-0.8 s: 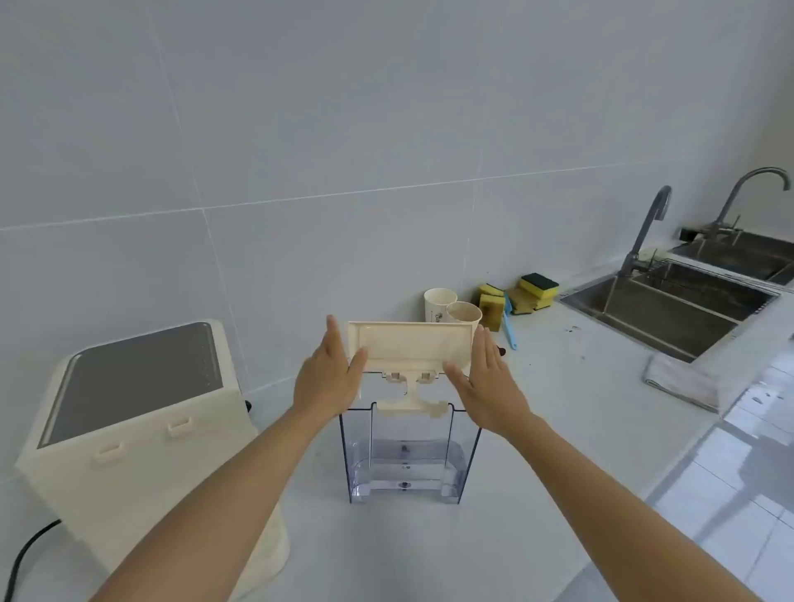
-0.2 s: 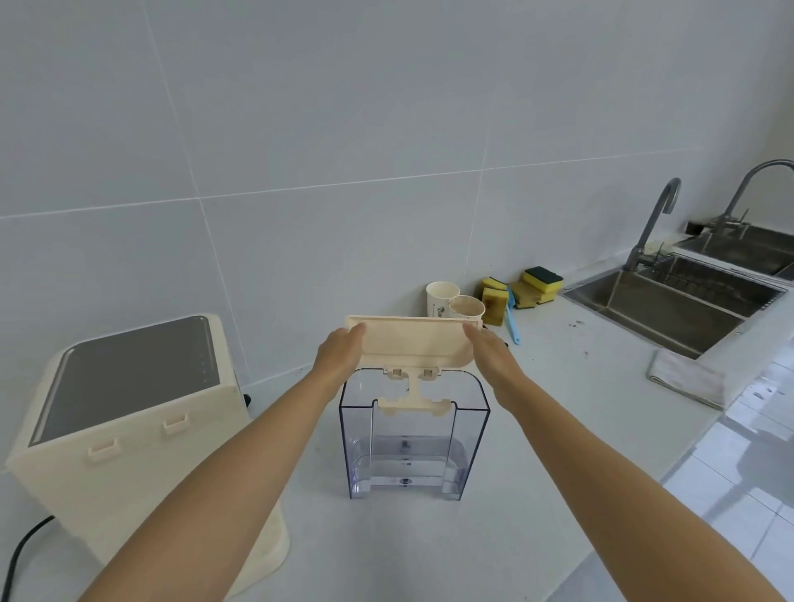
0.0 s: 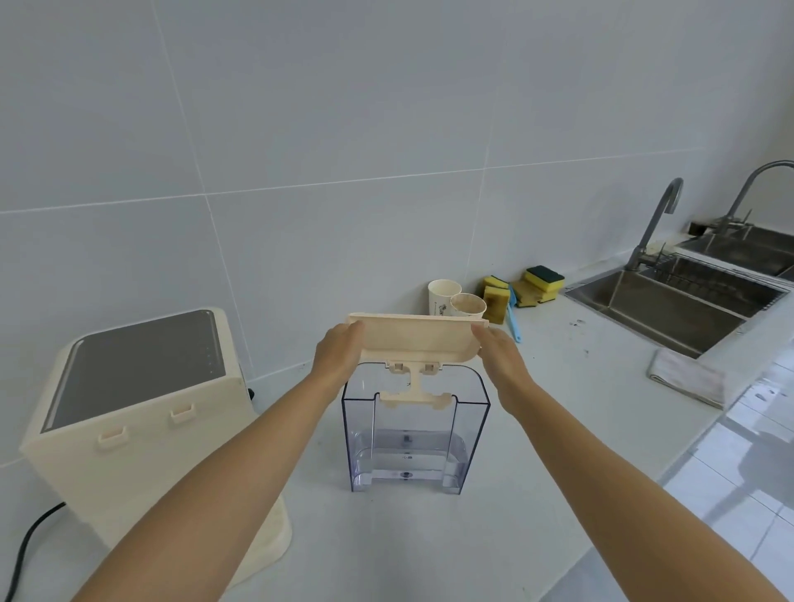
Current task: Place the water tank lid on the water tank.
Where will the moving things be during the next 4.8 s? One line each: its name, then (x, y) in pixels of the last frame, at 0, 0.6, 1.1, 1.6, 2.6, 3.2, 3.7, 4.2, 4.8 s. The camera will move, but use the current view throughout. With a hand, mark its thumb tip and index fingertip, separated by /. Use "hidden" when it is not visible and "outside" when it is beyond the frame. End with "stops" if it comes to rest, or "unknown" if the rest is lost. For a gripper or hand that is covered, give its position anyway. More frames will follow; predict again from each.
cream water tank lid: (417, 339) (416, 365) (416, 380) (414, 378) (411, 389) (410, 400) (403, 389) (405, 395) (386, 403)
clear plastic water tank: (413, 437) (413, 437) (413, 437) (411, 442) (408, 454) (414, 486) (412, 519) (407, 516) (392, 472)
left hand: (358, 324)/(363, 337) (350, 361)/(359, 364) (341, 386)/(341, 409) (355, 387)/(327, 395) (371, 352)/(371, 365) (377, 340)/(377, 346) (463, 446)/(449, 423) (444, 449)/(435, 439) (362, 426)/(354, 418)
right hand: (476, 325)/(469, 326) (484, 361)/(484, 368) (490, 390)/(484, 402) (471, 354)/(484, 352) (438, 399)/(465, 411) (421, 393)/(451, 400) (372, 356)/(370, 336) (373, 361)/(374, 365) (429, 374)/(419, 358)

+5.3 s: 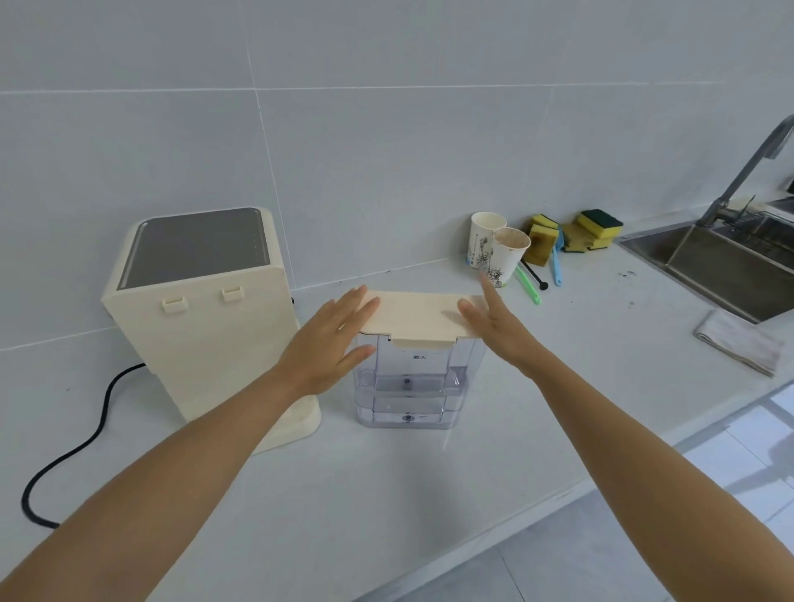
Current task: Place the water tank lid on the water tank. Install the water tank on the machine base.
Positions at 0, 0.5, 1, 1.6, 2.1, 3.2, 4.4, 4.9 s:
cream water tank lid: (419, 317) (420, 314) (415, 315) (246, 249) (211, 252) (212, 285) (218, 301) (216, 303)
clear plastic water tank: (414, 379) (413, 378) (412, 378) (269, 333) (234, 345) (226, 367) (230, 377) (230, 379)
left hand: (379, 340)/(372, 293) (382, 383)/(360, 338) (379, 391)/(357, 351) (231, 366)/(210, 327) (181, 375)/(152, 332) (178, 398)/(168, 347) (184, 406)/(178, 358) (182, 411)/(182, 363)
right hand: (457, 301)/(476, 273) (442, 389)/(462, 333) (435, 384)/(452, 347) (307, 336)/(303, 301) (269, 340)/(268, 311) (258, 371)/(267, 333) (262, 380)/(275, 343) (263, 384)/(277, 344)

